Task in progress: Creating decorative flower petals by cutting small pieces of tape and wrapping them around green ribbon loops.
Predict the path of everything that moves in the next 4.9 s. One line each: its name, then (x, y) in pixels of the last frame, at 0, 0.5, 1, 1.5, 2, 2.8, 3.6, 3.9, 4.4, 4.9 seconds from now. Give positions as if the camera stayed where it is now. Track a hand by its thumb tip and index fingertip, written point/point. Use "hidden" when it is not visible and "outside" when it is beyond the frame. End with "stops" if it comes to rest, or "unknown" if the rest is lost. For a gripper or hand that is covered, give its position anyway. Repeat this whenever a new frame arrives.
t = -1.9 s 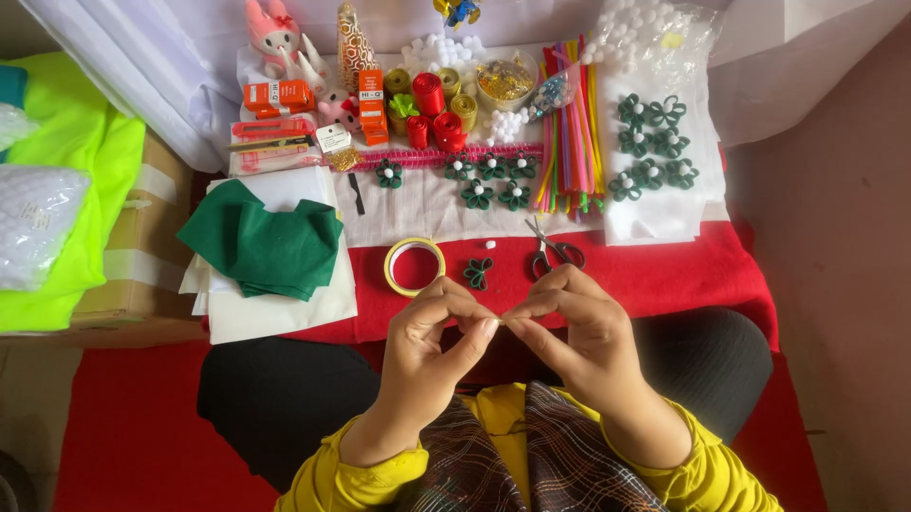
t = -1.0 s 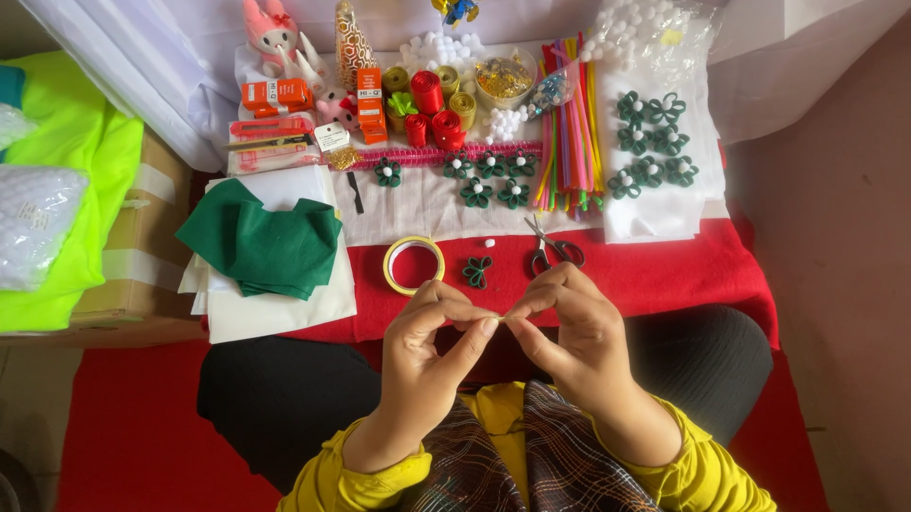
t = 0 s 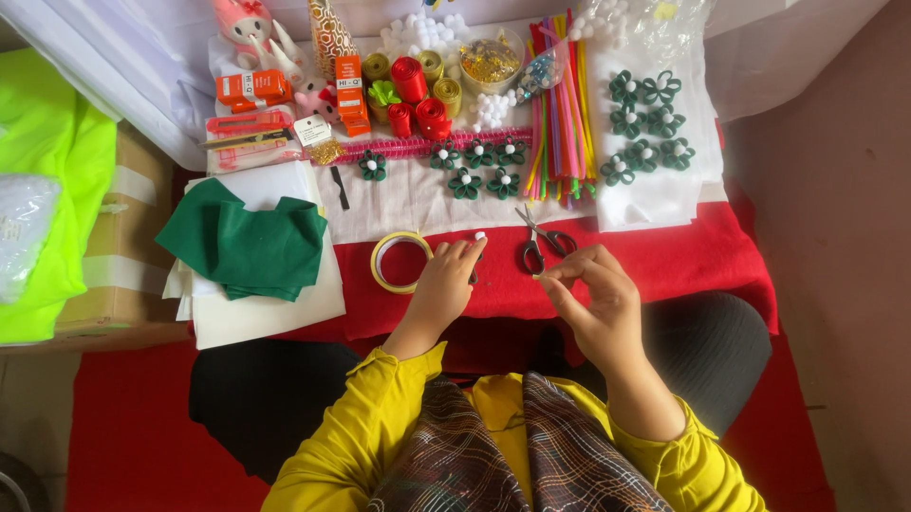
green ribbon loop flower: (473, 276) (474, 266) (475, 271) (479, 267) (476, 266) (477, 368) (460, 394) (453, 409) (453, 410) (446, 406)
small piece of yellow tape: (535, 276) (535, 277) (531, 277) (533, 277) (534, 282) (491, 370) (474, 401) (468, 420) hidden hidden
left hand: (467, 288)/(485, 238) (468, 283)/(483, 233) (467, 284)/(476, 260) (468, 281)/(476, 265) (475, 283)/(478, 257) (474, 403)/(477, 358) (463, 422)/(458, 389) (459, 436)/(460, 406) (453, 443)/(455, 415) (451, 448)/(449, 419)
right hand: (542, 278)/(545, 278) (543, 279)/(546, 279) (539, 280)/(541, 280) (541, 280)/(544, 281) (542, 285)/(545, 285) (521, 443)/(528, 438) (516, 444)/(530, 436) (501, 427)/(515, 418) (489, 432)/(502, 420) (480, 444)/(489, 425)

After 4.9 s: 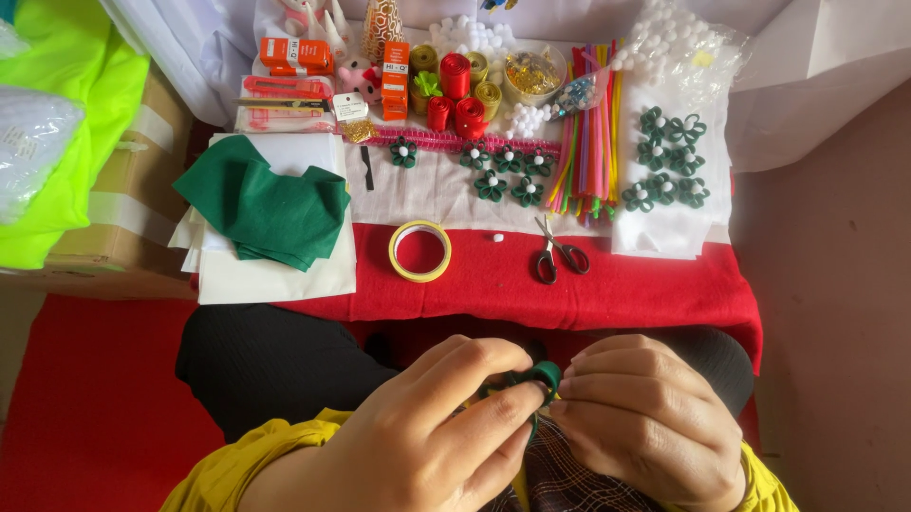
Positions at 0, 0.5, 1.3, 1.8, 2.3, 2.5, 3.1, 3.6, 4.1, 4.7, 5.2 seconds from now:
green ribbon loop flower: (535, 384) (532, 384) (536, 386) (537, 387) (537, 387) (538, 387) (534, 382) (527, 381) (521, 378) (520, 393) (544, 401)
left hand: (526, 428)/(539, 397) (524, 427)/(537, 409) (527, 430)/(543, 399) (526, 430)/(542, 394) (532, 428)/(545, 397) (530, 426)/(543, 399) (529, 426)/(540, 400) (520, 415)/(532, 401) (517, 407)/(527, 400) (511, 412)/(519, 400) (536, 433)/(538, 413)
right hand: (546, 429)/(562, 411) (538, 421)/(557, 410) (541, 430)/(557, 414) (538, 429)/(556, 418) (539, 435)/(557, 412) (541, 432)/(555, 411) (534, 420)/(551, 407) (530, 423)/(544, 408) (526, 418)/(537, 399) (547, 408)/(567, 393) (547, 440)/(557, 434)

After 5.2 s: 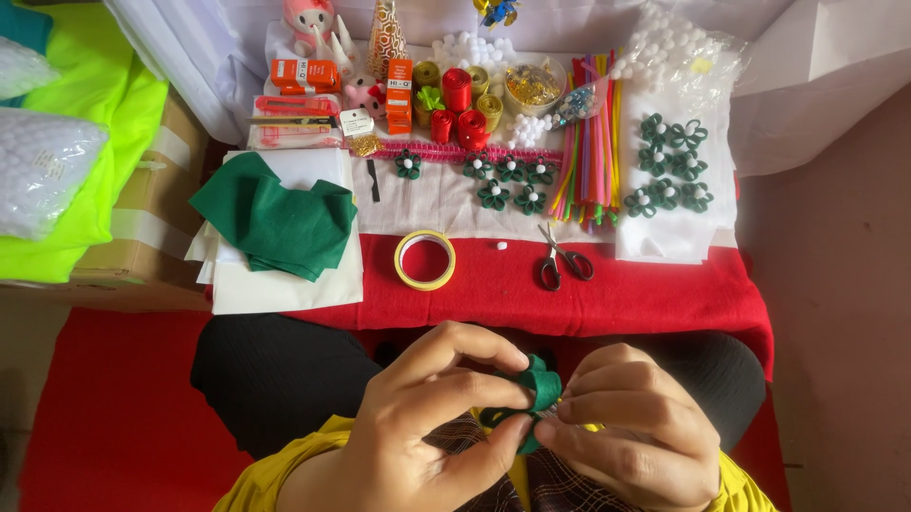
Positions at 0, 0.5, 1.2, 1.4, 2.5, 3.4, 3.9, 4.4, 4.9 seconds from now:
green ribbon loop flower: (532, 398) (537, 405) (541, 397) (545, 397) (539, 408) (511, 367) (511, 368) (511, 363) (495, 273)
left hand: (524, 428)/(524, 407) (524, 434)/(528, 409) (530, 425)/(527, 409) (530, 423)/(525, 410) (523, 429)/(523, 355) (513, 394)/(494, 348) (508, 394)/(488, 331) (508, 389)/(491, 335) (493, 283)/(482, 247)
right hand: (538, 438)/(546, 430) (553, 435)/(562, 429) (547, 419)/(569, 403) (549, 419)/(568, 402) (555, 404)/(555, 397) (538, 386)/(560, 364) (538, 395)/(549, 367) (535, 387)/(575, 301) (499, 290)/(503, 251)

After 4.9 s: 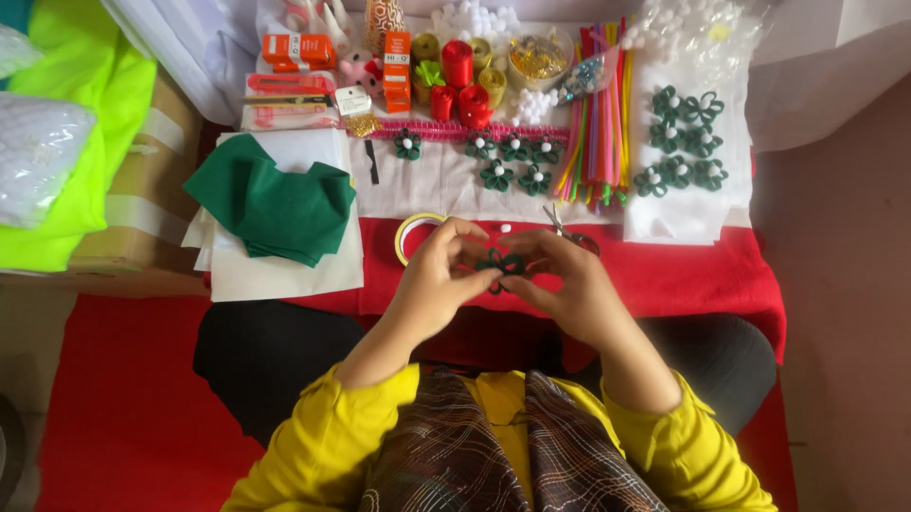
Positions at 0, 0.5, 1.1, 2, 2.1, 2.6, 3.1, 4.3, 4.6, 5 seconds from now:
left hand: (497, 277)/(486, 240) (493, 277)/(494, 253) (490, 287)/(490, 279) (483, 276)/(488, 278) (481, 274)/(489, 277) (484, 272)/(489, 265) (483, 276)/(483, 276) (481, 274)/(496, 266) (483, 279)/(503, 268) (469, 265)/(485, 227)
right hand: (504, 285)/(508, 245) (501, 277)/(501, 262) (505, 273)/(500, 263) (500, 280)/(508, 274) (500, 281)/(507, 274) (509, 267)/(504, 261) (505, 274)/(501, 266) (507, 289)/(508, 278) (501, 293)/(504, 287) (521, 272)/(513, 259)

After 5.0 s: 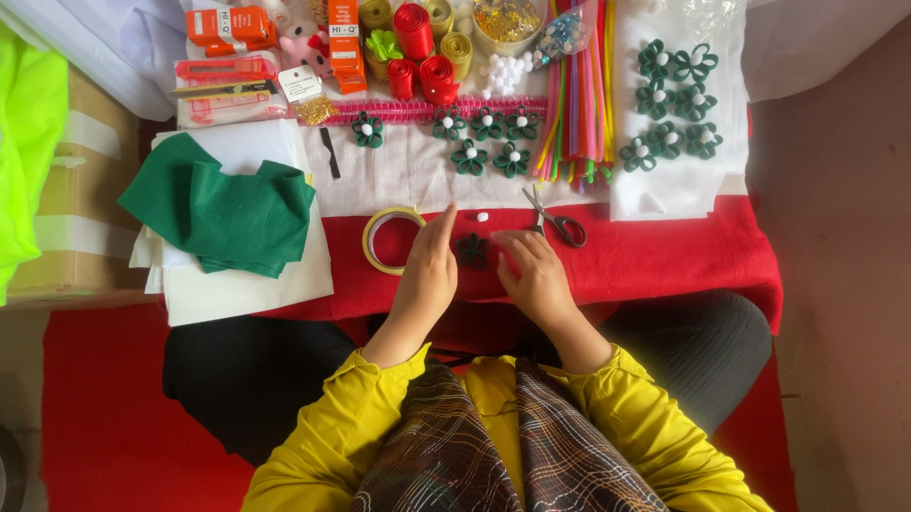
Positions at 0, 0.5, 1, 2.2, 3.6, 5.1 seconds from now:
small piece of yellow tape: hidden hidden hidden hidden (451, 246) (497, 289)
left hand: (444, 247)/(457, 203) (472, 294)/(485, 240) (510, 292)/(497, 231) (422, 277)/(420, 249) (412, 258)/(446, 234) (462, 318)/(497, 291)
right hand: (501, 251)/(491, 237) (500, 269)/(486, 233) (516, 266)/(503, 230) (565, 248)/(575, 236) (579, 234)/(579, 225) (503, 296)/(507, 284)

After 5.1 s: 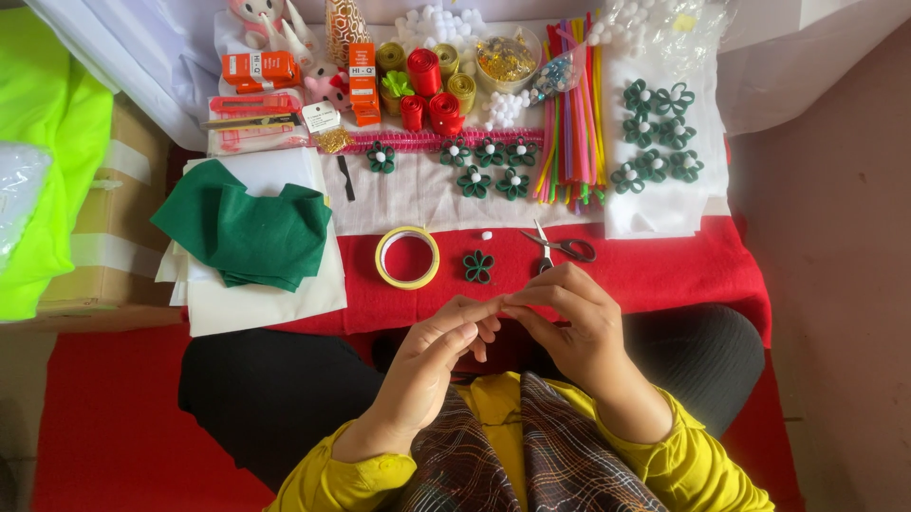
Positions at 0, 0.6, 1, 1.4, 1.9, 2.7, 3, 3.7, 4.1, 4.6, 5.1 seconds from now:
small piece of yellow tape: (503, 303) (497, 308) (495, 302) (498, 312) (493, 321) (480, 310) (480, 310) (497, 334) (496, 337) (491, 333) (504, 350)
left hand: (471, 330)/(503, 306) (479, 334)/(498, 305) (458, 325)/(495, 300) (479, 334)/(499, 314) (482, 330)/(492, 323) (473, 321)/(485, 309) (475, 323)/(487, 311) (478, 342)/(484, 337) (489, 350)/(484, 348) (483, 343)/(478, 338) (495, 359)/(496, 354)
right hand: (508, 310)/(512, 297) (513, 315)/(519, 307) (508, 322)/(506, 310) (504, 321)/(505, 315) (508, 341)/(504, 327) (491, 324)/(487, 320) (490, 321)/(489, 321) (505, 343)/(507, 338) (505, 346)/(509, 341) (512, 338)/(514, 338) (512, 355)/(513, 352)

